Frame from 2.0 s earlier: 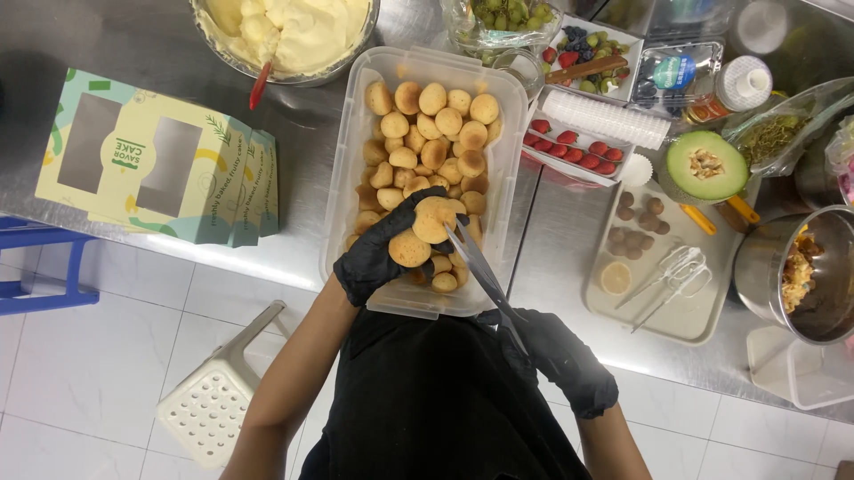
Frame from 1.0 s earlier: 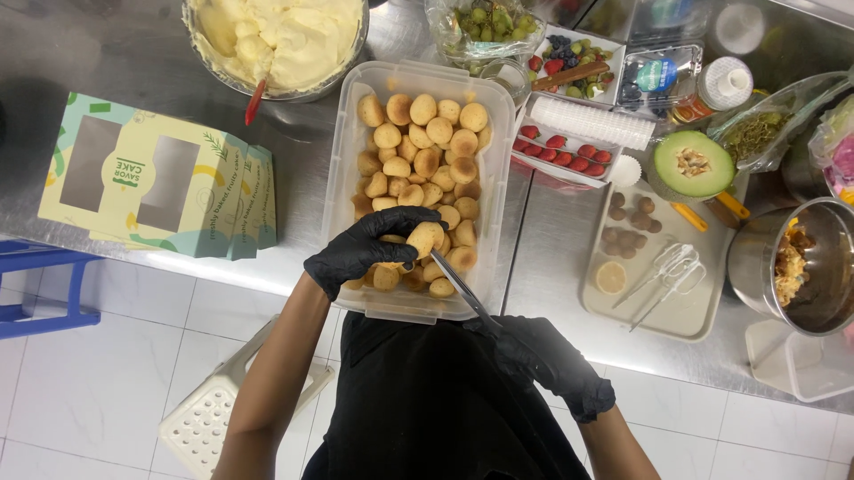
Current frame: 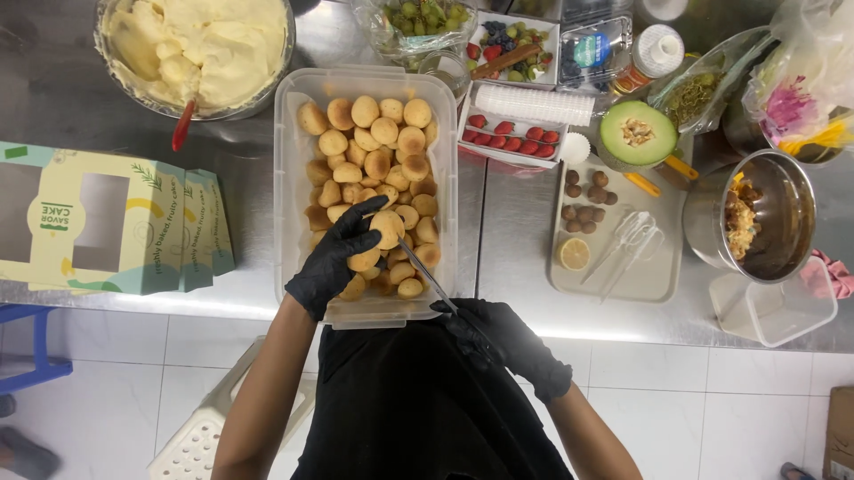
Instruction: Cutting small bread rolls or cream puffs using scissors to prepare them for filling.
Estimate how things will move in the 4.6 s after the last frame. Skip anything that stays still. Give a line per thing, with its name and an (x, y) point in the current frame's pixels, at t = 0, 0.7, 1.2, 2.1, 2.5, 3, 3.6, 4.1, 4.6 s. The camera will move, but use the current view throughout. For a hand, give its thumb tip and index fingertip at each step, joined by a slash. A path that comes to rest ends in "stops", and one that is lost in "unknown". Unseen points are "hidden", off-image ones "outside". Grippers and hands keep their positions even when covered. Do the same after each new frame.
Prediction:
black-handled scissors: (440, 296) (445, 304) (448, 304) (465, 229) (434, 235) (449, 297) (440, 306) (447, 308) (499, 251)
golden cream puff: (363, 257) (329, 276) (343, 281) (371, 290) (375, 312) (332, 273) hidden hidden (348, 287)
golden cream puff: (386, 229) (348, 256) (362, 261) (389, 270) (388, 293) (344, 253) (335, 250) (343, 253) (360, 271)
golden cream puff: hidden hidden hidden (424, 257) (407, 272) (359, 227) (364, 250) (373, 255) (364, 247)
left hand: (380, 236)/(384, 202) (348, 245)/(355, 241) (349, 275)/(346, 263) (391, 260)/(412, 243) (375, 250)/(391, 218) (352, 253)/(366, 200) (360, 278)/(376, 228) (369, 281)/(387, 232) (343, 255)/(376, 228)
right hand: (451, 325)/(440, 311) (457, 328)/(442, 313) (460, 329)/(450, 311) (439, 267)/(438, 231) (425, 276)/(425, 234) (473, 336)/(450, 320) (478, 348)/(456, 323) (469, 352)/(459, 326) (487, 294)/(499, 269)

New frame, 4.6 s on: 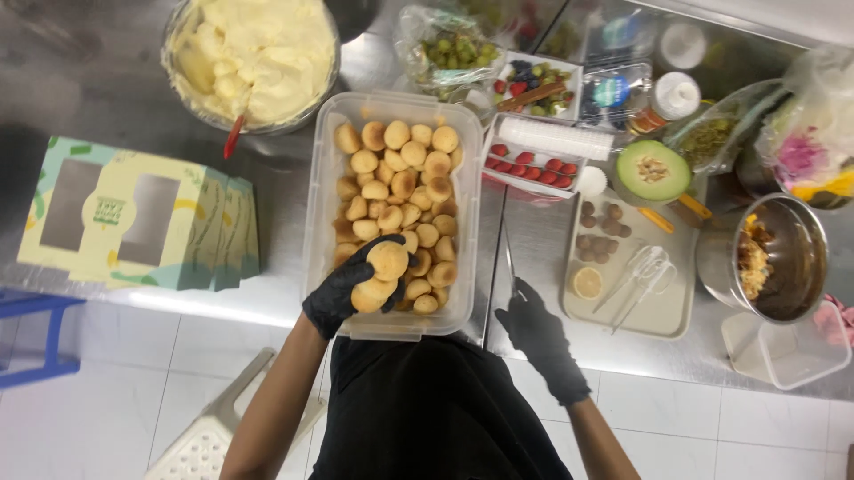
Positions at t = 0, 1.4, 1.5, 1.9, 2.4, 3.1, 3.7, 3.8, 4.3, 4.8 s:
black-handled scissors: (512, 273) (485, 277) (485, 277) (485, 277) (485, 277) hidden hidden hidden hidden hidden
golden cream puff: (370, 296) (438, 378) (457, 409) outside outside outside outside outside outside outside
golden cream puff: (382, 281) (458, 351) (474, 382) outside outside outside outside outside outside outside
golden cream puff: (387, 259) (489, 378) (502, 413) outside outside outside outside outside outside outside
left hand: (368, 264)/(399, 242) (459, 328)/(481, 351) (473, 361)/(494, 383) outside outside outside outside outside outside outside
right hand: (499, 314)/(512, 291) (471, 412)/(511, 368) (489, 451)/(530, 411) outside outside outside outside outside outside outside

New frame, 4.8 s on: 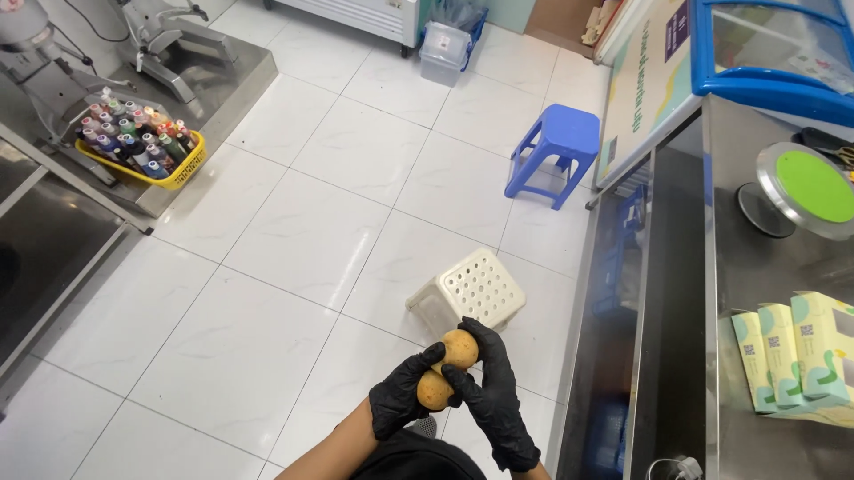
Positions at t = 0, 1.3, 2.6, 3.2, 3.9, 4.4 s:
small clear plastic bin: (444, 51) (444, 51) (444, 51) (444, 51) (444, 51) (446, 30)
golden cream puff: (434, 391) (366, 393) (400, 9) outside hidden hidden
golden cream puff: (444, 368) (369, 374) (402, 2) outside hidden hidden
golden cream puff: (458, 349) (371, 351) outside outside outside (430, 17)
left hand: (438, 346)/(464, 360) (347, 348)/(391, 357) outside outside unknown
right hand: (446, 368)/(468, 324) (367, 364)/(355, 327) (457, 30)/(455, 29) outside (450, 24)/(452, 24) (452, 24)/(450, 22)

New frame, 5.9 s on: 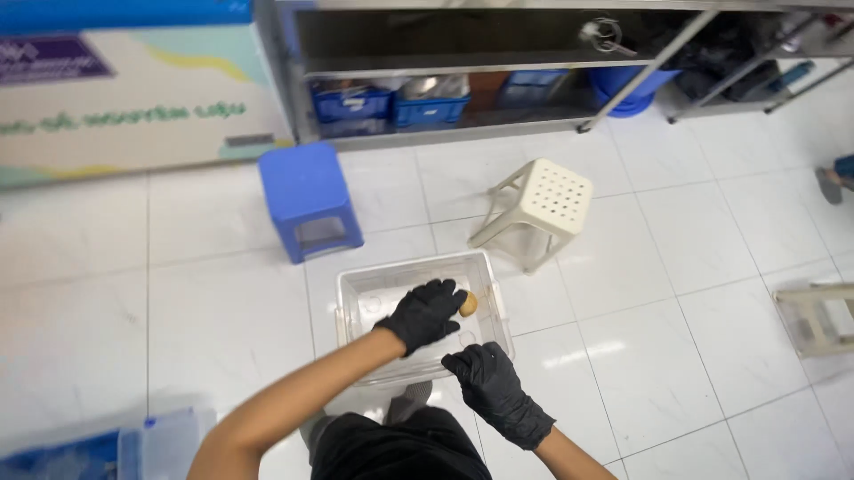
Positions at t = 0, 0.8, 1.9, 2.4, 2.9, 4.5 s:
small clear plastic bin: (422, 317) (671, 197) (805, 28) outside outside outside
golden cream puff: hidden (633, 183) (764, 51) (749, 23) (723, 12) outside
golden cream puff: hidden (651, 199) (755, 35) (737, 12) outside outside
golden cream puff: (467, 304) (679, 195) (778, 13) outside outside outside
left hand: (455, 327)/(462, 293) (639, 167)/(626, 169) (746, 17)/(734, 14) outside outside outside
right hand: (468, 375)/(446, 358) (706, 228)/(704, 206) outside/(838, 36) outside/(817, 3) outside outside

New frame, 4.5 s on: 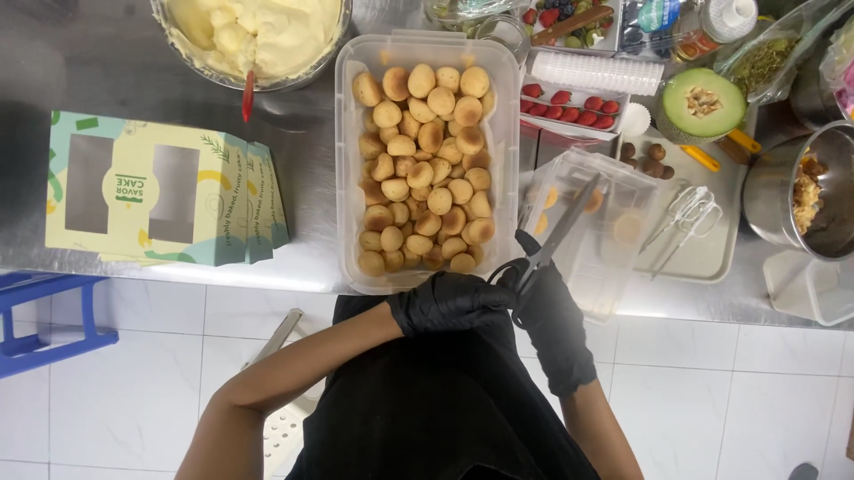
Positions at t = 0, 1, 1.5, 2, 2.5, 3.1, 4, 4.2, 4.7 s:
black-handled scissors: (540, 256) (469, 240) (476, 264) (479, 295) (515, 297) (504, 276) (478, 268) (478, 271) (482, 281)
golden cream puff: hidden (422, 138) (432, 185) (456, 225) (513, 199) (562, 285) stops
golden cream puff: hidden hidden hidden hidden hidden hidden (436, 167) (445, 176) (461, 199)
left hand: (490, 313)/(505, 300) (404, 117)/(436, 104) (430, 156)/(447, 170) (461, 214)/(473, 210) (511, 166)/(533, 173) (392, 94)/(397, 71) (419, 124)/(452, 150) (433, 138)/(462, 166) (455, 172)/(476, 193)
right hand: (550, 262)/(518, 243) (494, 288)/(466, 269) (503, 310)/(470, 291) (501, 335)/(492, 318) (516, 366)/(535, 329) (508, 338)/(525, 304) (485, 316)/(470, 293) (494, 307)/(472, 300) (495, 314)/(480, 304)

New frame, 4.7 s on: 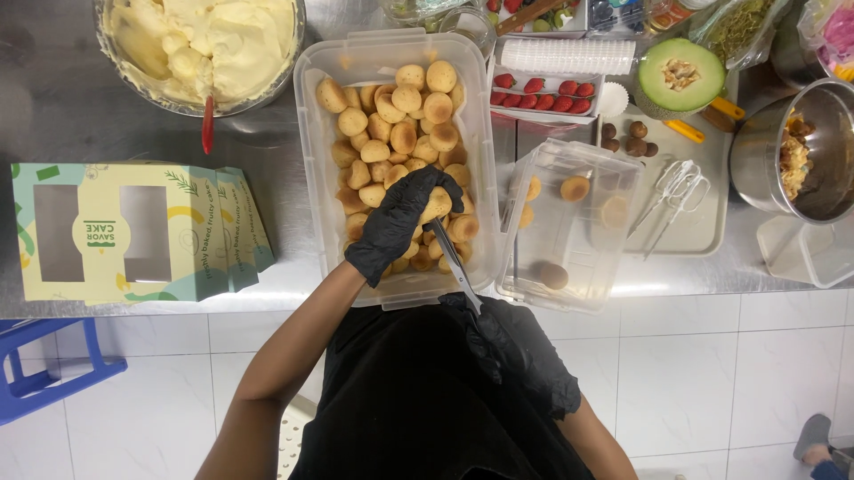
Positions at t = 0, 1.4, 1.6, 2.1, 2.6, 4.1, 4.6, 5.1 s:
black-handled scissors: (466, 285) (477, 293) (472, 291) (462, 297) (472, 310) (563, 272) (507, 269) (478, 286)
golden cream puff: (435, 204) (570, 220) stops
golden cream puff: hidden (417, 205) (410, 207) (420, 214) hidden hidden (557, 268) (557, 268)
golden cream puff: hidden hidden hidden hidden hidden hidden (445, 145) (428, 198)
left hand: (427, 177)/(451, 195) (405, 186)/(436, 185) (398, 166)/(426, 189) (418, 193)/(435, 211) (444, 223)/(451, 226) (458, 121)/(446, 91) (427, 129)/(472, 116) (435, 163)/(448, 194)
right hand: (481, 318)/(467, 306) (499, 331)/(491, 329) (499, 339)/(490, 324) (495, 341)/(485, 306) (487, 346)/(479, 306) (555, 333)/(553, 331) (524, 320)/(495, 295) (505, 335)/(491, 311)

